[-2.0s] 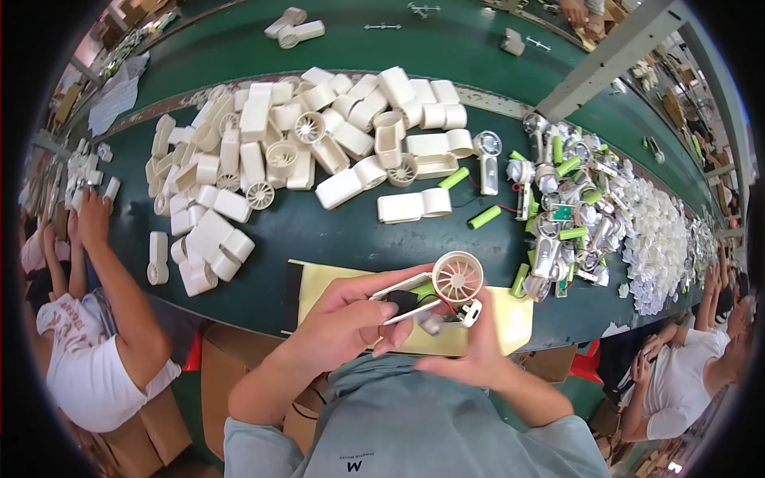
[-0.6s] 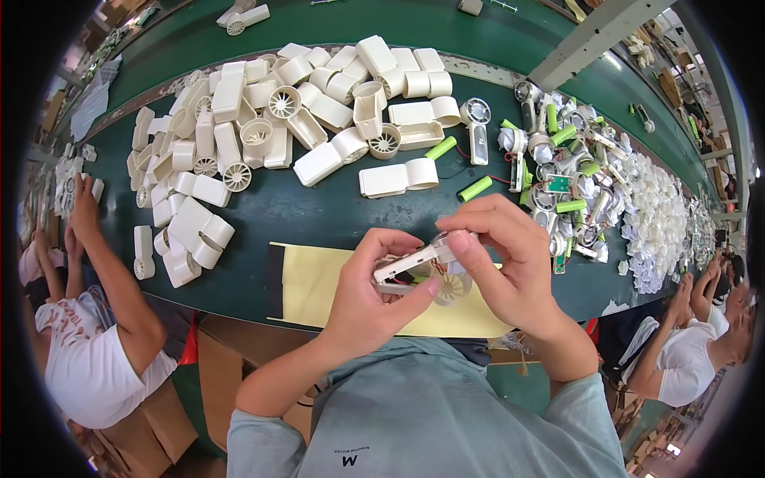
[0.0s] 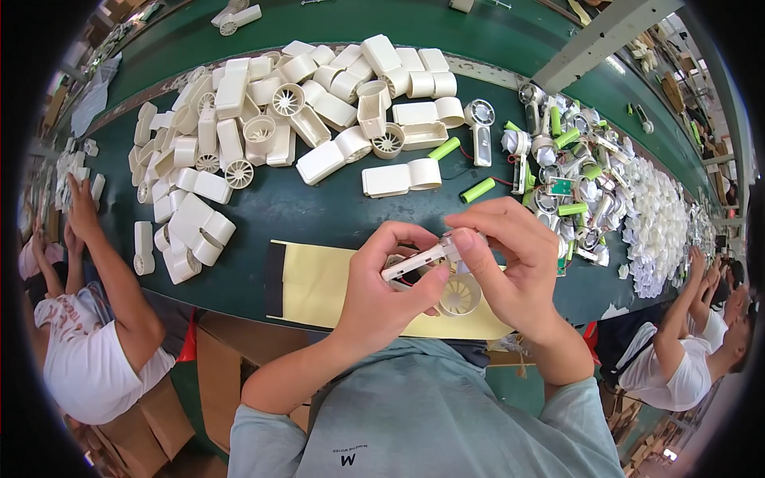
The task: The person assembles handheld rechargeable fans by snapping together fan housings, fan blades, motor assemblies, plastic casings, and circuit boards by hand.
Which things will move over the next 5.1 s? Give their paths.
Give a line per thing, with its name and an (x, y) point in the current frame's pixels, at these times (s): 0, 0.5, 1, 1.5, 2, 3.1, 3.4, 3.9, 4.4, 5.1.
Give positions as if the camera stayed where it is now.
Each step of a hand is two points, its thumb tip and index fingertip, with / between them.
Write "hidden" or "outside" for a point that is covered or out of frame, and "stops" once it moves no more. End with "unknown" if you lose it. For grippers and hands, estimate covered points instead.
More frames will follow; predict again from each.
white fan housing: (435, 287) (431, 286) (421, 283) (412, 283) (413, 269) (419, 296) (430, 274) (423, 273) (414, 267) (411, 280)
silver fan motor assembly with battery: (424, 257) (428, 249) (428, 256) (419, 261) (419, 252) (406, 271) (438, 267) (425, 299) (422, 292) (419, 296)
left hand: (451, 269)/(436, 242) (429, 262)/(427, 236) (441, 288)/(416, 234) (435, 272)/(420, 242) (430, 269)/(422, 249) (426, 290)/(418, 251) (437, 292)/(435, 245) (434, 318)/(421, 258) (436, 312)/(415, 241) (443, 322)/(402, 274)
right hand: (457, 238)/(457, 221) (453, 244)/(461, 226) (453, 248)/(456, 233) (441, 264)/(442, 246) (442, 261)/(446, 241) (443, 281)/(450, 260) (479, 273)/(473, 238) (457, 241)/(429, 240) (467, 242)/(435, 231) (439, 251)/(411, 266)

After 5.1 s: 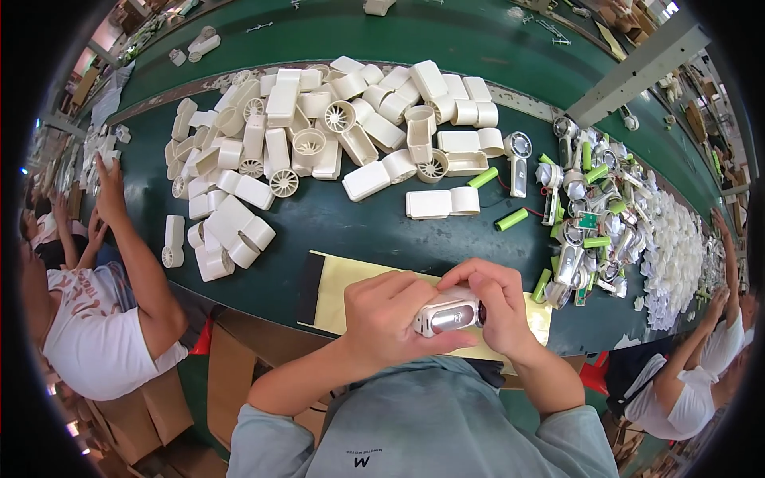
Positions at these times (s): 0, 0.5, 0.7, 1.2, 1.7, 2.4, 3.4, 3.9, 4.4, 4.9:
white fan housing: (447, 301) (459, 303) (457, 286) (470, 294) (465, 296) (468, 319) (545, 30) outside stops
silver fan motor assembly with battery: (452, 317) (466, 310) (463, 306) (466, 321) (474, 314) (461, 301) hidden hidden hidden hidden
white fan housing: (442, 203) (442, 203) (442, 203) (442, 203) (442, 203) (442, 203) (442, 203) (442, 203) (456, 201) (447, 237)
silver fan motor assembly with battery: (629, 118) (629, 118) (629, 118) (629, 118) (629, 118) hidden hidden hidden (547, 52) (534, 241)
left hand: (473, 342)/(438, 295) (474, 326)/(471, 286) (470, 317)/(460, 258) (477, 330)/(468, 275) (470, 323)/(464, 280) (447, 288)/(464, 293) outside outside (439, 227)/(448, 182) (459, 265)/(443, 224)
right hand: (473, 276)/(446, 288) (484, 272)/(452, 279) (497, 271)/(468, 263) (515, 254)/(480, 266) (516, 248)/(476, 271) (508, 327)/(484, 296) (533, 56)/(540, 47) (558, 75)/(576, 64) (546, 68)/(558, 61) (549, 286)/(563, 223)

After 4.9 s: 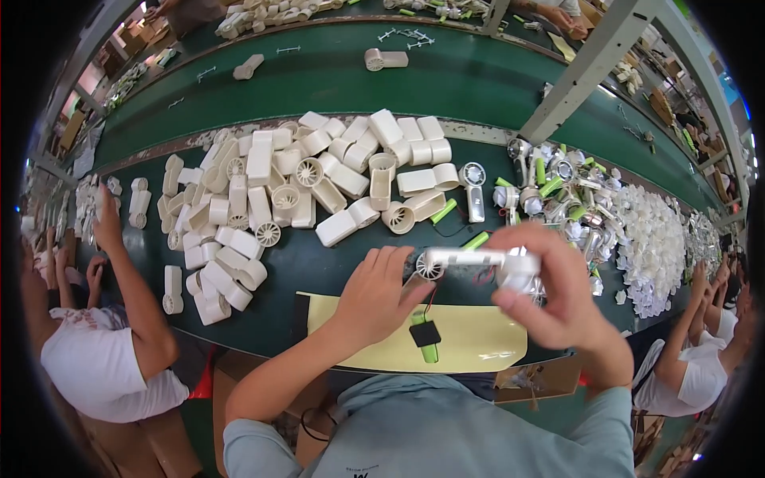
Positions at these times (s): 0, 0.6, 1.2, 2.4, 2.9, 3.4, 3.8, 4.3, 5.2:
white fan housing: (416, 268) (412, 285) (401, 288) (410, 312) (417, 339) (409, 329) (414, 325) (424, 311) (427, 312)
silver fan motor assembly with battery: (484, 261) (467, 303) (465, 289) (443, 314) (416, 318) (412, 311) (421, 308) (430, 329) (447, 321)
left hand: (430, 291)/(411, 256) (375, 253)/(432, 269) (403, 302)/(392, 247) (405, 327)/(417, 285) (404, 356)/(432, 314) (417, 336)/(412, 308) (414, 336)/(416, 304) (428, 336)/(425, 295) (440, 333)/(431, 303)
right hand: (498, 297)/(499, 243) (475, 337)/(481, 281) (474, 317)/(476, 279) (469, 336)/(448, 314) (451, 324)/(432, 304) (445, 319)/(426, 300) (457, 317)/(429, 301) (448, 283)/(434, 284) (456, 262)/(438, 288)

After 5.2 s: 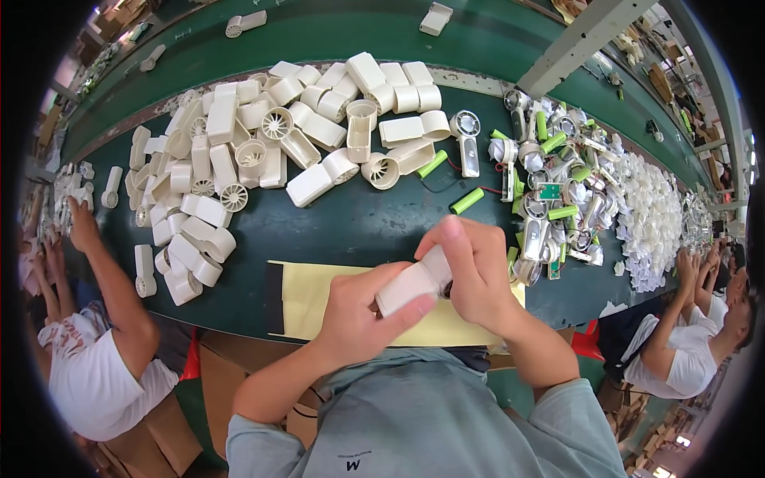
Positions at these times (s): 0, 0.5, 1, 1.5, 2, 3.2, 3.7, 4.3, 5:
white fan housing: (416, 282) (442, 295) (446, 302) (446, 160) (441, 34) stops
white fan housing: (399, 163) (399, 163) (399, 163) (399, 163) (394, 147) (406, 272) (369, 297) (247, 258) (243, 253)
silver fan motor assembly with battery: (467, 142) (467, 142) (467, 142) (467, 142) (468, 145) (466, 244) (432, 252) (238, 258) (227, 246)
black foam pad: hidden hidden hidden hidden hidden hidden hidden (274, 290) (258, 280)
left hand: (431, 307)/(420, 271) (450, 333)/(429, 270) (447, 320)/(436, 281) (411, 227)/(380, 166) (424, 159)/(424, 139) (391, 282)/(407, 251) (351, 305)/(370, 274) (241, 277)/(238, 250) (243, 275)/(237, 251)
right hand: (449, 223)/(428, 253) (485, 269)/(461, 260) (504, 260)/(463, 266) (480, 168)/(474, 122) (461, 138)/(456, 107) (458, 237)/(476, 195) (430, 232)/(430, 201) (290, 305)/(283, 270) (274, 283)/(261, 254)

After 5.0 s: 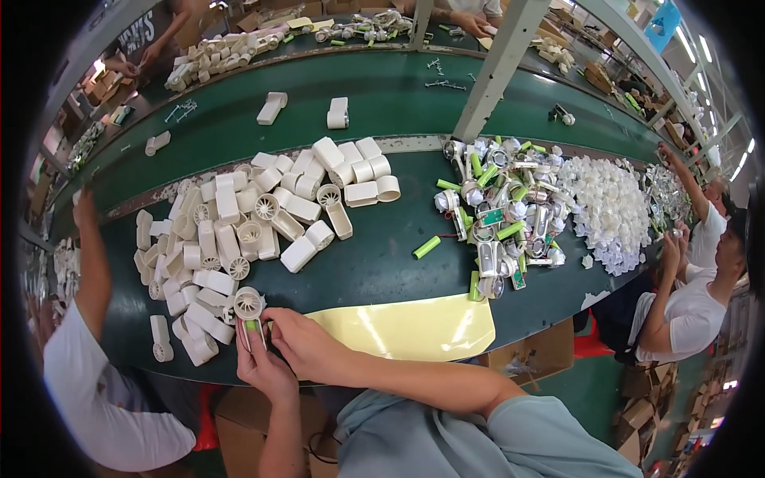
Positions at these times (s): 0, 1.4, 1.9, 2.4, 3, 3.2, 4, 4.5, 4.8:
white fan housing: (250, 315) (372, 325) (369, 332) (365, 329) (376, 319) (384, 326) (377, 320) (383, 318) (378, 315)
silver fan motor assembly with battery: (235, 311) (372, 293) (365, 296) (364, 290) (366, 294) stops
black foam pad: (268, 331) (381, 327) (377, 332) (365, 329) (377, 331) (381, 332) (380, 318) (382, 317) hidden
left hand: (253, 333)/(244, 314) (373, 322)/(382, 299) (370, 327)/(389, 305) (374, 332)/(379, 296) (369, 336)/(379, 305) (375, 340)/(386, 315) (392, 329)/(380, 314) (400, 319)/(383, 296) (392, 308)/(380, 294)
right hand: (280, 333)/(267, 309) (398, 320)/(389, 313) (390, 329)/(377, 314) (388, 321)/(384, 307) (383, 311)/(384, 277) (394, 275)/(370, 273) (397, 305)/(387, 279) (394, 295)/(382, 274) (395, 302)/(386, 282)

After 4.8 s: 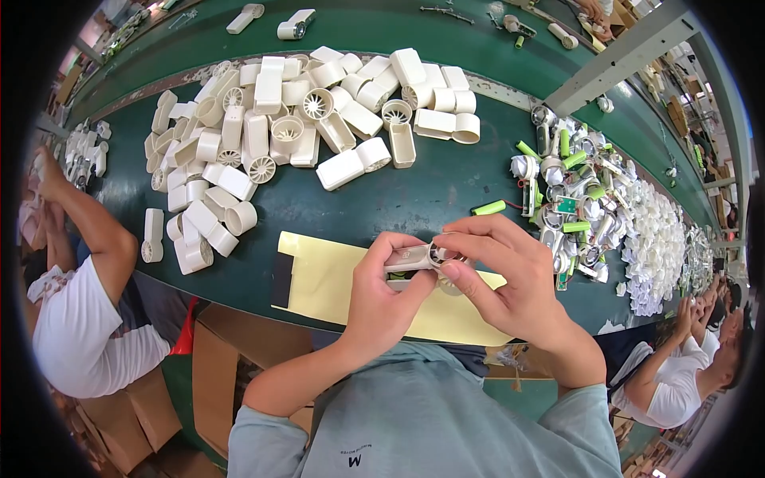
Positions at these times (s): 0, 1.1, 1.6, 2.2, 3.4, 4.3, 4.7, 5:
white fan housing: (424, 280) (436, 294) (431, 291) (430, 273) (431, 283) (460, 292) (429, 218) (471, 27)
silver fan motor assembly with battery: (426, 256) (442, 272) (437, 268) (429, 294) (446, 280) (442, 250) (439, 236) hidden
left hand: (434, 270)/(425, 249) (436, 303)/(430, 268) (432, 297)/(425, 253) (442, 294)/(426, 235) (429, 284)/(443, 274) (458, 308)/(450, 266) (431, 247)/(412, 192) (432, 177)/(437, 127)
right hand: (449, 269)/(446, 242) (474, 284)/(476, 264) (472, 278)/(467, 262) (451, 249)/(443, 248) (505, 270)/(486, 235) (510, 251)/(481, 257) (454, 242)/(439, 182) (474, 41)/(485, 25)

